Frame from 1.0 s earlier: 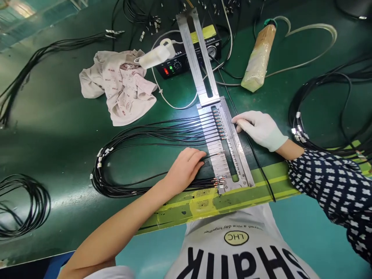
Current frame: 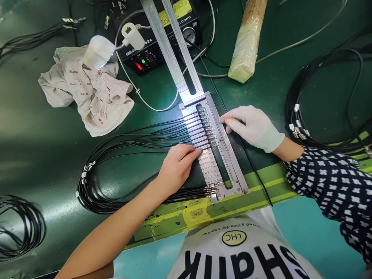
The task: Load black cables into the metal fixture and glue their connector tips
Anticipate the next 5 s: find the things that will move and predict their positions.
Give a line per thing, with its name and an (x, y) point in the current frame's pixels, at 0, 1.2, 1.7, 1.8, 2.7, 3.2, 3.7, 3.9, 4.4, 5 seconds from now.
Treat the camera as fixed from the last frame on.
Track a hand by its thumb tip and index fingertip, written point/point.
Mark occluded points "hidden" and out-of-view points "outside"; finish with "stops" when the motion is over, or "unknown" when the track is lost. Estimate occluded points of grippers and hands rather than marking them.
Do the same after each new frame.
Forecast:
looped bundle of black cables with white labels: (113, 145) (104, 156) (108, 154) (108, 153) (112, 154) (112, 154) (112, 152) (112, 150) (116, 148) (110, 154)
left hand: (192, 159)/(202, 151) (190, 184)/(190, 183) (191, 167)/(195, 164) (191, 167)/(194, 164) (206, 161)/(218, 153) (214, 154)/(217, 153) (199, 161)/(202, 158) (199, 160)/(203, 155) (201, 158)/(208, 153) (204, 163)/(212, 153)
right hand: (226, 119)/(220, 123) (226, 120)/(220, 125) (224, 147)/(220, 140) (222, 157)/(219, 150) (220, 145)/(224, 150) (219, 147)/(223, 150) (219, 146)/(217, 144) (223, 133)/(218, 133) (223, 129)/(219, 131) (224, 130)/(219, 132)

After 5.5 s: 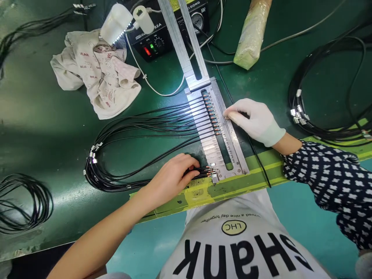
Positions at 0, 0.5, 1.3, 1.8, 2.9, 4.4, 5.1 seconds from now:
looped bundle of black cables with white labels: (119, 129) (125, 123) (127, 123) (122, 128) (125, 126) (132, 122) (113, 129)
left hand: (199, 168)/(201, 168) (206, 146)/(212, 141) (201, 152)/(212, 140) (193, 165)/(195, 166) (199, 158)/(207, 148) (209, 152)/(215, 148) (169, 177)/(172, 173)

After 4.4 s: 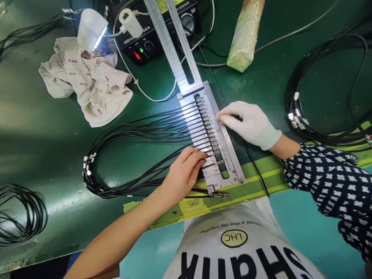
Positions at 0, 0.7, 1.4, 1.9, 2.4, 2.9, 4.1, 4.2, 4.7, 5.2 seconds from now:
looped bundle of black cables with white labels: (116, 136) (97, 143) (98, 146) (104, 144) (117, 137) (118, 137) (113, 142) (116, 142) (120, 139) (123, 136)
left hand: (202, 162)/(209, 158) (161, 190)/(164, 186) (170, 198)/(170, 193) (183, 178)/(185, 170) (189, 171)/(202, 161) (192, 167)/(205, 158) (197, 174)/(205, 168) (198, 172)/(207, 164) (199, 169)/(210, 162) (199, 171)/(211, 165)

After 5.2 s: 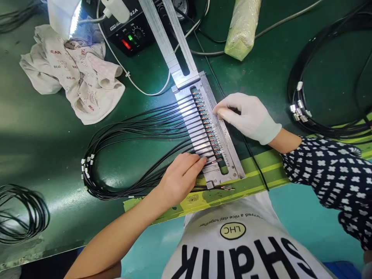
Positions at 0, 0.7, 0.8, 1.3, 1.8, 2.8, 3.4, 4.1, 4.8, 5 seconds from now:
looped bundle of black cables with white labels: (113, 133) (116, 133) (115, 133) (107, 139) (111, 138) (119, 133) (102, 145) (106, 139) (111, 136) (112, 135)
left hand: (197, 168)/(209, 161) (194, 166)/(207, 159) (191, 168)/(206, 158) (195, 174)/(204, 168) (197, 172)/(210, 164) (198, 172)/(209, 162) (198, 197)/(201, 192) (191, 171)/(197, 166) (186, 170)/(202, 163) (187, 170)/(201, 163)
right hand: (220, 110)/(214, 115) (220, 109)/(214, 115) (220, 109)/(214, 115) (220, 111)/(214, 115) (221, 111)/(214, 114) (219, 109)/(214, 113) (211, 118)/(207, 103) (209, 115)/(207, 107) stops

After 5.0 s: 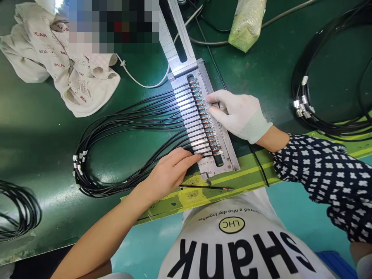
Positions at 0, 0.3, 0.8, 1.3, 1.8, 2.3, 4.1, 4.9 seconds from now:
looped bundle of black cables with white labels: (106, 127) (106, 127) (107, 129) (105, 128) (106, 129) (108, 129) (96, 135) (96, 135)
left hand: (187, 166)/(201, 158) (188, 169)/(202, 161) (188, 174)/(199, 162) (190, 180)/(196, 175) (186, 174)/(201, 162) (189, 173)/(202, 163) (231, 257)/(240, 177) outside

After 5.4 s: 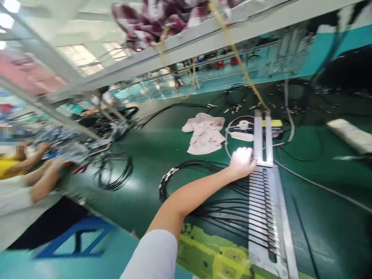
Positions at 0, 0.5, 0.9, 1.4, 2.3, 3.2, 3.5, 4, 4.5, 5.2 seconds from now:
glue dispenser pen with hose: hidden (308, 188) (319, 181) (310, 184) (302, 182) (303, 182) (302, 181) stops
left hand: (259, 161)/(254, 156) (257, 164)/(252, 161) (252, 165)/(249, 165) stops

